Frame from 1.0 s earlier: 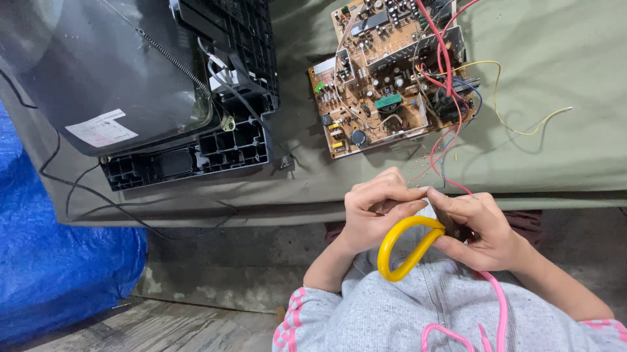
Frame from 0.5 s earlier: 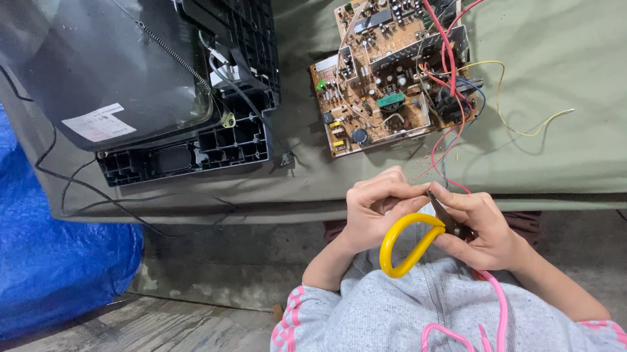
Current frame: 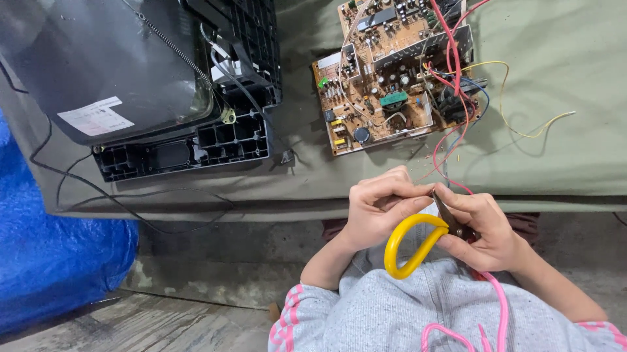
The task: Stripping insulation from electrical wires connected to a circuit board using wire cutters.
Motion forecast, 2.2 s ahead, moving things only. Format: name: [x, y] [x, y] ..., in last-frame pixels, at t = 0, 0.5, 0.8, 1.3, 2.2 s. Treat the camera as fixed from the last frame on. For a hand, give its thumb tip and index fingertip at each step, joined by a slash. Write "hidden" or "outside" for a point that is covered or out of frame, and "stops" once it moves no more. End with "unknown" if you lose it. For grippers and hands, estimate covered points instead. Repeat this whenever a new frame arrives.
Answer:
scissors with yellow and red handles: [444, 227] [436, 224] [439, 221] [460, 221] [488, 228]
left hand: [428, 200]/[430, 191] [427, 201]/[422, 195] [428, 199]/[422, 192] [413, 182]/[424, 176] [420, 191]/[409, 201]
right hand: [441, 239]/[441, 190] [431, 233]/[430, 190] [432, 230]/[432, 187] [460, 222]/[459, 170] [492, 230]/[442, 184]

